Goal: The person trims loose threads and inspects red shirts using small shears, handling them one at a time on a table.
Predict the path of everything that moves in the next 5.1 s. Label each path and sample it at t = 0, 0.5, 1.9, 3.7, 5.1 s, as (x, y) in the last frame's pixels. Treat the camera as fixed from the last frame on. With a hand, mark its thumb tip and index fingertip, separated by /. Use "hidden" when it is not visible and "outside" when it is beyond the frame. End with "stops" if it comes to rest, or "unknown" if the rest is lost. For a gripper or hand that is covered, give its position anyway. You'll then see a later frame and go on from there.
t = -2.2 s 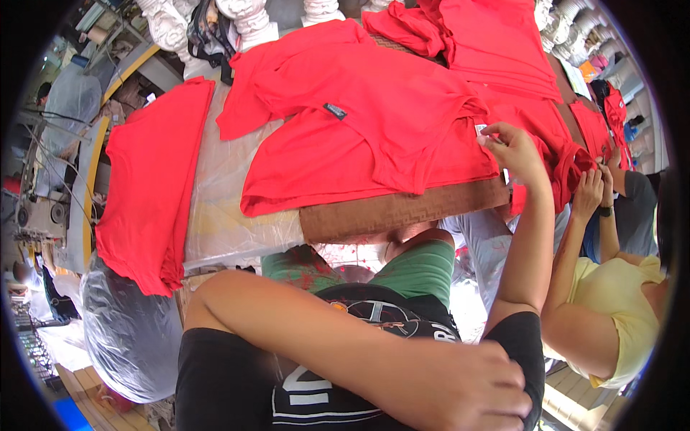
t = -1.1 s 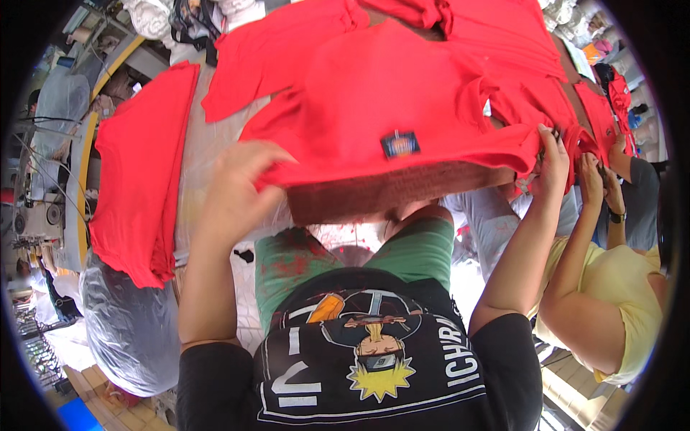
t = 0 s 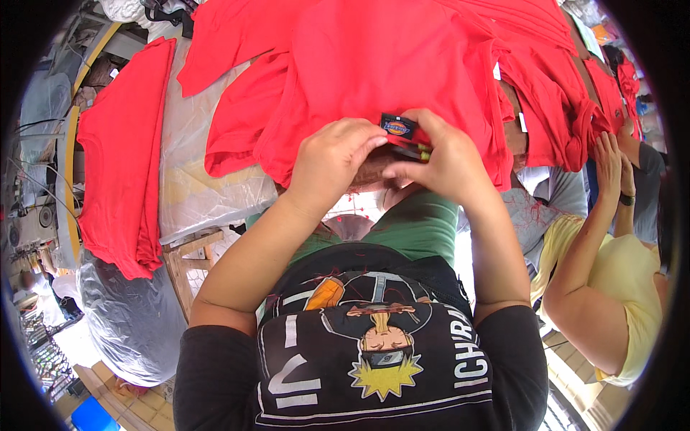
red shirt with dark label: (372, 81) (375, 66) (369, 58) (373, 81) (359, 84)
small thread shears: (411, 152) (443, 90) (426, 116) (424, 141) (427, 133)
left hand: (378, 141)/(379, 132) (382, 105)/(385, 103) (372, 73)/(386, 77) unknown
right hand: (402, 146)/(410, 117) (417, 94)/(429, 105) (415, 118)/(420, 108) (421, 156)/(428, 123) (412, 136)/(405, 119)

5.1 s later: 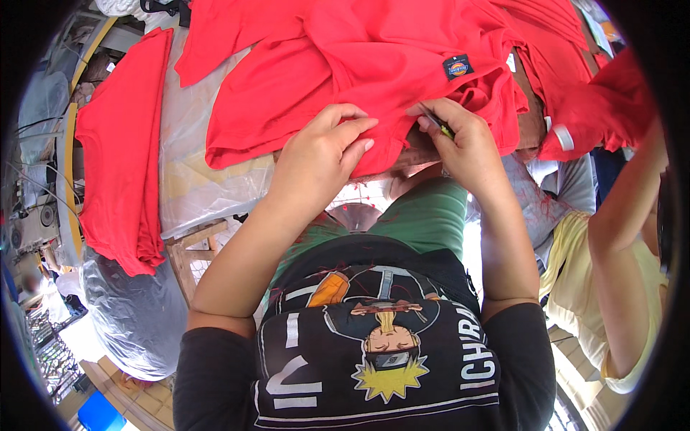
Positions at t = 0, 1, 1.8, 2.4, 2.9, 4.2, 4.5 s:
red shirt with dark label: (367, 70) (378, 67) (372, 74) (378, 73) (379, 75) (376, 81) (376, 84)
small thread shears: (439, 123) (417, 144) (412, 145) (426, 151) (434, 138) (447, 137) (417, 149)
left hand: (365, 146)/(371, 124) (371, 138)/(371, 130) (379, 145)/(379, 138) (388, 144)/(391, 131) (393, 150)/(393, 140) (376, 208)/(369, 179) (370, 179)/(371, 165)
right hand: (423, 125)/(416, 108) (405, 152)/(410, 137) (409, 153)/(414, 139) (406, 158)/(407, 146) (411, 146)/(413, 137) (439, 151)/(436, 130) (411, 162)/(410, 142)

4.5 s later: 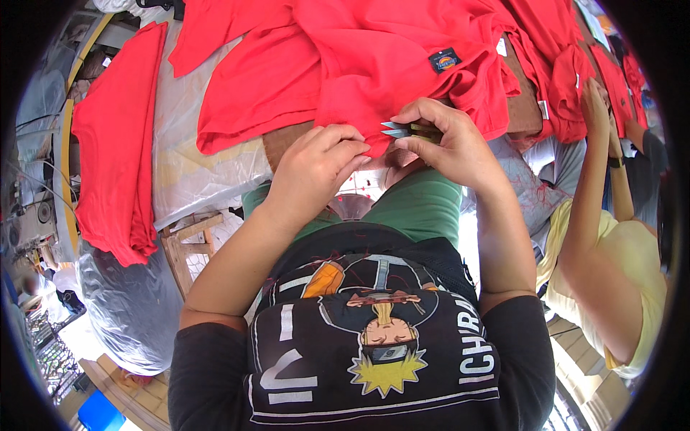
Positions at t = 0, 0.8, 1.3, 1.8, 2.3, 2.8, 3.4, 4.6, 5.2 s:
red shirt with dark label: (364, 67) (369, 66) (368, 58) (364, 50) (360, 50) (353, 49) (355, 51) (363, 48) (361, 45)
small thread shears: (408, 130) (424, 119) (408, 130) (430, 84) (409, 121) (389, 108) (414, 119) (440, 120) (468, 114)
left hand: (360, 161)/(360, 147) (341, 169)/(322, 179) (360, 139)/(372, 110) (351, 119)/(359, 97) (352, 118)/(358, 103) (332, 106)/(333, 98) (329, 159)/(336, 149) (298, 146)/(305, 143) (353, 123)/(349, 81)
right hand: (401, 144)/(400, 124) (418, 135)/(417, 113) (397, 130)/(395, 106) (396, 87)/(398, 76) (368, 129)/(375, 124) (384, 119)/(385, 98) (402, 124)/(395, 95) (417, 124)/(413, 101) (439, 109)/(441, 90)

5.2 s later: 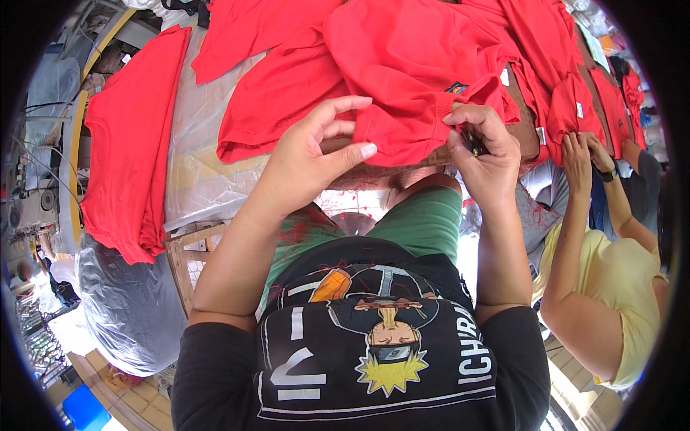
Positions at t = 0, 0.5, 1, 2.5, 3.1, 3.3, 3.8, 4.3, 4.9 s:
red shirt with dark label: (383, 73) (389, 67) (387, 68) (390, 68) (389, 67) (389, 67) (393, 65) (391, 59) (393, 59)
small thread shears: (472, 141) (435, 139) (436, 136) (442, 134) (422, 137) (423, 141) (474, 131) (422, 158) (418, 143)
left hand: (371, 144)/(369, 106) (371, 131)/(373, 93) (362, 129)/(365, 90) (389, 110)/(390, 112) (394, 118)/(394, 120) (394, 120)/(395, 122) (363, 107)/(372, 112) (346, 108)/(364, 114) (378, 151)/(390, 158)
right hand: (447, 135)/(450, 119) (396, 141)/(408, 127) (394, 136)/(402, 133) (424, 148)/(430, 127) (408, 149)/(418, 132) (410, 154)/(419, 137) (454, 142)/(461, 112) (408, 146)/(408, 121) (410, 150)/(416, 131)

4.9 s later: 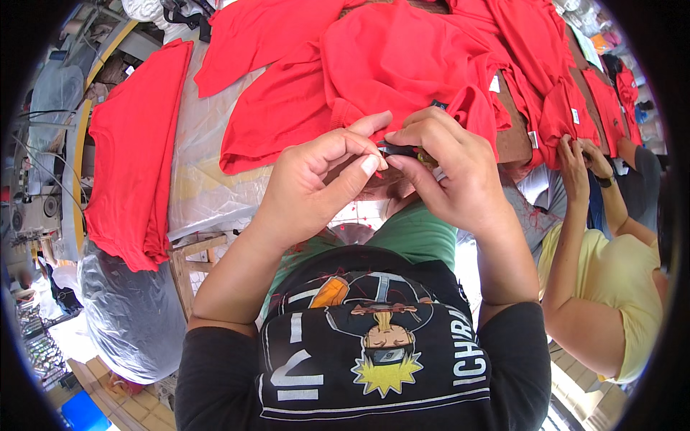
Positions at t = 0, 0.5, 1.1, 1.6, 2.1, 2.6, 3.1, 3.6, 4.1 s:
red shirt with dark label: (383, 73) (374, 91) (374, 91) (374, 91) (374, 91) (374, 91) (384, 82) (384, 86) (435, 66)
small thread shears: (408, 152) (467, 124) (475, 123) (479, 126) (475, 126) (457, 135) (477, 108) (479, 125) hidden
left hand: (369, 161)/(380, 167) (286, 189)/(272, 190) (347, 211)/(346, 161) (327, 268)/(318, 226) (344, 228)/(346, 209) (362, 219)/(383, 170) (343, 125)/(357, 112) (379, 165)/(377, 137) (308, 64)/(316, 43)
right hand: (400, 159)/(405, 141) (444, 132)/(451, 105) (452, 129)/(461, 103) (456, 131)/(466, 104) (453, 133)/(463, 106) (434, 157)/(439, 116) (435, 107)/(445, 118) (439, 136)/(452, 131) (598, 50)/(591, 36)

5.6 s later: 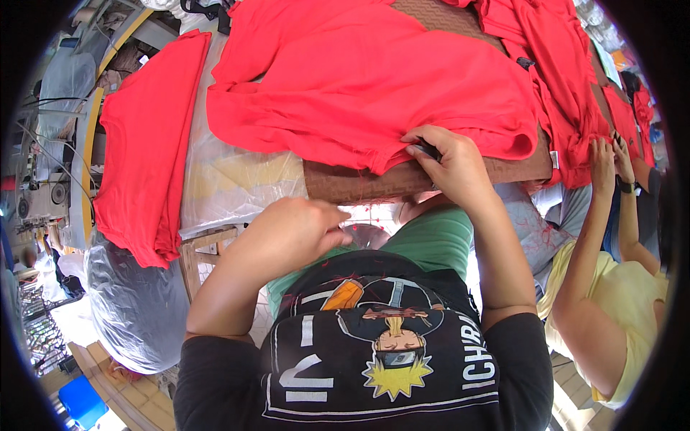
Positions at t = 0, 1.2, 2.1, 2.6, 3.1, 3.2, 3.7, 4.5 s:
small thread shears: (429, 149) (420, 154) (406, 162) (405, 161) (402, 148) (401, 151) (398, 158) (423, 144)
left hand: (342, 239)/(334, 223) (381, 167)/(383, 152) (372, 151)/(374, 146) (354, 179)/(360, 164) (368, 165)/(362, 152) (367, 164)/(362, 153) (362, 156)/(358, 152) (338, 196)/(334, 183)
right hand: (411, 150)/(411, 138) (394, 157)/(407, 158) (405, 170)/(406, 157) (408, 168)/(407, 153) (399, 158)/(397, 140) (399, 159)/(395, 143) (398, 165)/(391, 153) (417, 153)/(410, 133)

